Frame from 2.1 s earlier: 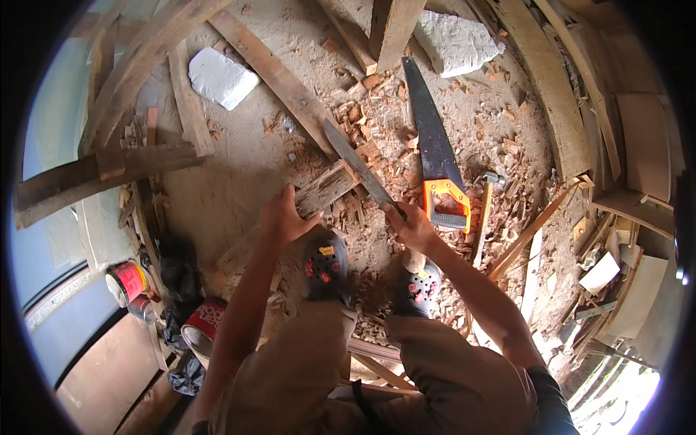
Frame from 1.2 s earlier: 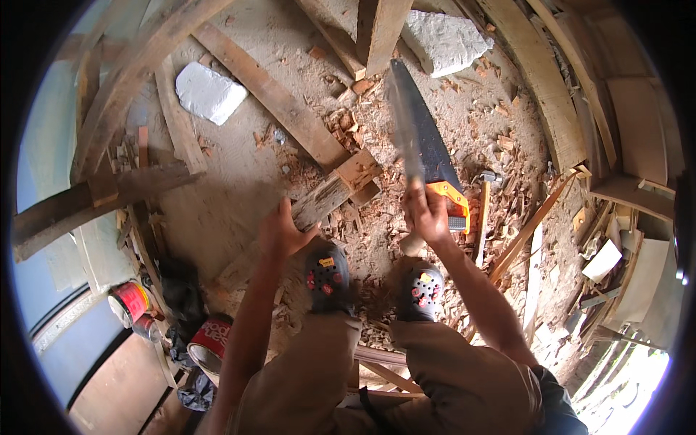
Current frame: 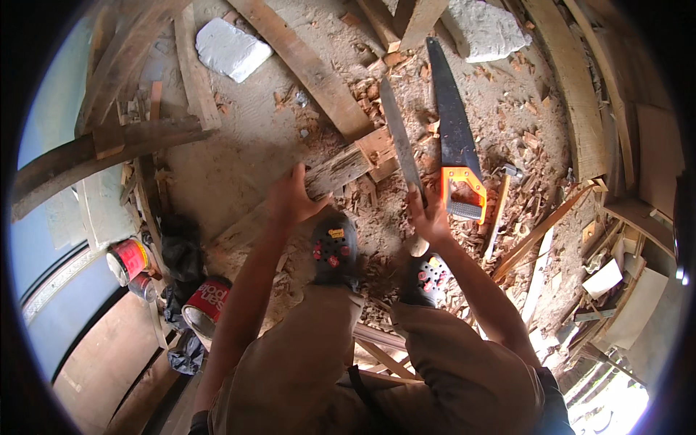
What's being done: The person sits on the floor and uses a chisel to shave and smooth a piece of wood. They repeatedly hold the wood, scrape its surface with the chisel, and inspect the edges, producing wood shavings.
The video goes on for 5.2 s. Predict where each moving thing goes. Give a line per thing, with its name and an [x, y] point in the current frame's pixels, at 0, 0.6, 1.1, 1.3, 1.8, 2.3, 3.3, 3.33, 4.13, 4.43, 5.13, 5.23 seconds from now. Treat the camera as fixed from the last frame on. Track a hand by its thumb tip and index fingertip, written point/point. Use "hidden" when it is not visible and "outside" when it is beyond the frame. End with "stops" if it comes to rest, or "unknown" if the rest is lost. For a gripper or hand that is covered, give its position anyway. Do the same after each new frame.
machete with wooden handle: [407, 163] [417, 164] [416, 166] [451, 157] [397, 175] [400, 166] [377, 177] [378, 176] [373, 172] [386, 146] [390, 158] [398, 144]
right hand: [409, 187]/[408, 203] [422, 183]/[416, 197] [419, 190]/[409, 206] [443, 180]/[429, 190] [406, 200]/[407, 209] [404, 201]/[403, 205] [389, 204]/[395, 214] [389, 204]/[395, 213] [387, 202]/[392, 205] [390, 195]/[394, 201] [396, 192]/[400, 200] [400, 188]/[402, 196]

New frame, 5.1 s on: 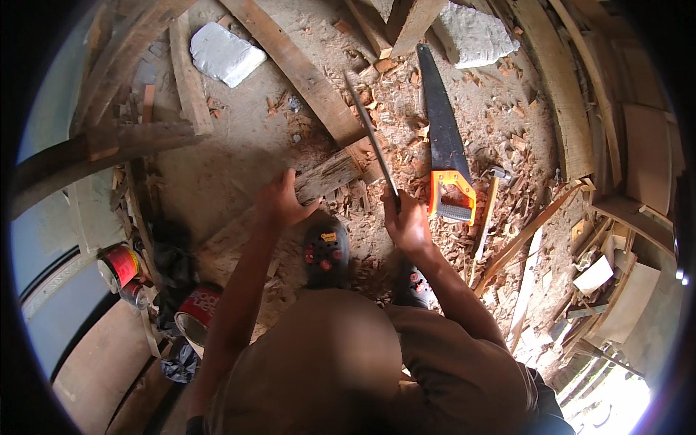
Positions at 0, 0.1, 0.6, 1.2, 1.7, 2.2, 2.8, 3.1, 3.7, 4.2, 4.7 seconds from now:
machete with wooden handle: [381, 161] [389, 148] [448, 164] hidden hidden hidden [257, 286] [231, 285] [246, 397] [238, 396] [228, 370]
weathered wooden beam with notched ends: [300, 189] [301, 189] [298, 185] [135, 255] hidden [241, 422] [214, 360] outside outside outside [178, 426]
left hand: [315, 199]/[294, 176] [316, 198]/[295, 177] [310, 209]/[295, 172] [242, 341]/[142, 188] unknown
right hand: [387, 194]/[391, 202] [391, 190]/[392, 199] [450, 216]/[469, 204] outside/[644, 339] unknown

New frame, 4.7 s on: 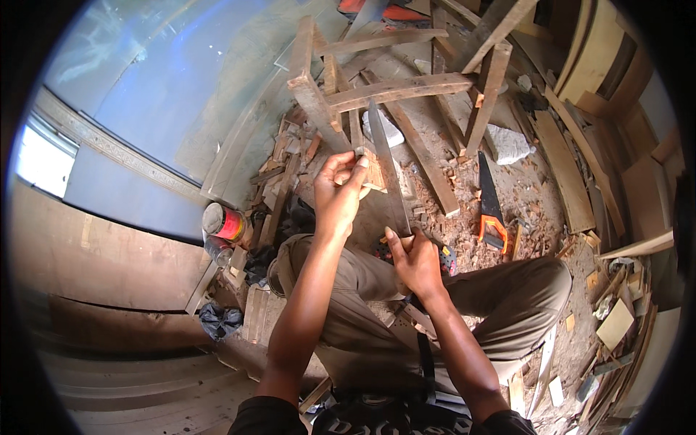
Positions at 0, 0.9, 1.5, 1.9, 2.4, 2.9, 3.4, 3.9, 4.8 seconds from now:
machete with wooden handle: [394, 196] [414, 139] [400, 193] [426, 150] [403, 198] [405, 193] [399, 194] [407, 173] [436, 218]
weathered wooden beam with notched ends: [376, 176] [396, 178] [404, 182] [401, 184] [410, 185] [408, 186] [407, 192] [386, 180] [394, 192]
left hand: [363, 157]/[360, 157] [373, 174]/[365, 168] [377, 177]/[369, 171] [375, 180]/[366, 173] [377, 179]/[368, 174] [380, 180]/[376, 172] [374, 179]/[370, 173] [350, 172]/[347, 166] [367, 194]/[358, 166]
right hand: [389, 236]/[402, 247] [405, 237]/[421, 219] [410, 247]/[419, 239] [413, 246]/[426, 231] [406, 251]/[419, 247] [408, 248]/[422, 244] [406, 249]/[416, 253] [396, 237]/[402, 248] [421, 226]/[414, 240]

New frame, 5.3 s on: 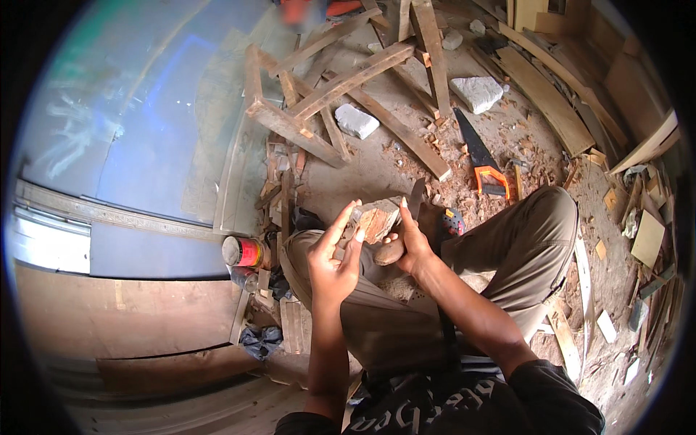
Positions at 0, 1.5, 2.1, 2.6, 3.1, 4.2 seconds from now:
machete with wooden handle: [412, 210] [438, 191] [428, 190] [432, 189] [476, 190] [464, 187]
weathered wooden beam with notched ends: [378, 219] [371, 158] [353, 156] [349, 164] [331, 174] [349, 161]
left hand: [360, 232]/[349, 202] [318, 117]/[324, 115] [288, 122]/[299, 121] [283, 125]/[304, 120] [245, 162]/[258, 159] [213, 195]/[222, 186]
right hand: [403, 203]/[394, 216] [422, 192]/[420, 202] [416, 194]/[414, 210] [414, 203]/[415, 206] [468, 181]/[466, 186] [454, 177]/[439, 183]

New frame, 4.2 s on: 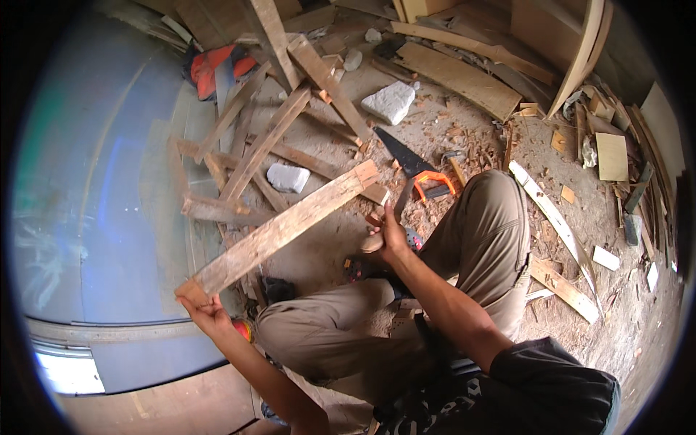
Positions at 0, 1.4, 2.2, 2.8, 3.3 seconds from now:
machete with wooden handle: [399, 207] [266, 174] [382, 189] [365, 155] [376, 179]
weathered wooden beam with notched ends: [278, 232] [305, 231] [294, 241] [311, 226] [338, 222]
left hand: [178, 300]/[184, 288] [253, 236]/[241, 228] [223, 251]/[225, 248] [264, 295]/[267, 283] [315, 299]/[326, 303]
right hand: [384, 203]/[376, 213] [300, 232]/[312, 206] [382, 210]/[388, 211] [385, 174]/[396, 166] [387, 203]/[394, 203]

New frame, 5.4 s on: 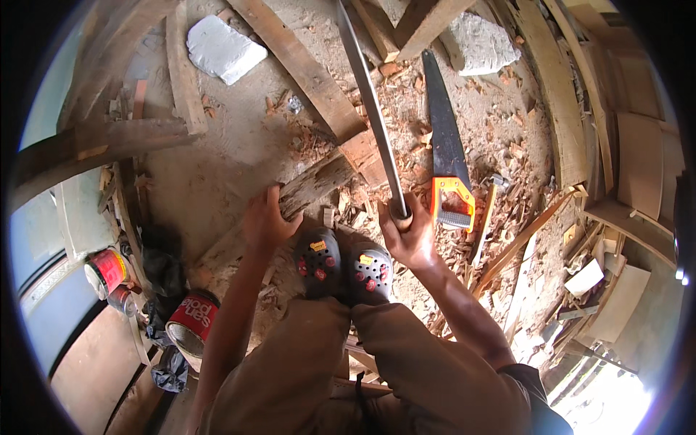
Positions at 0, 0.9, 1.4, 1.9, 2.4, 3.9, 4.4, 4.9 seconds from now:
machete with wooden handle: [375, 120] [377, 172] [358, 171] [357, 172] [358, 168] [364, 174] [358, 172] [362, 166]
right hand: [382, 216]/[388, 215] [385, 219]/[390, 217] [386, 223]/[392, 224] [384, 222]/[389, 220] [383, 218]/[390, 216] [378, 217]/[389, 229] [373, 217]/[381, 224] [380, 209]/[385, 211]

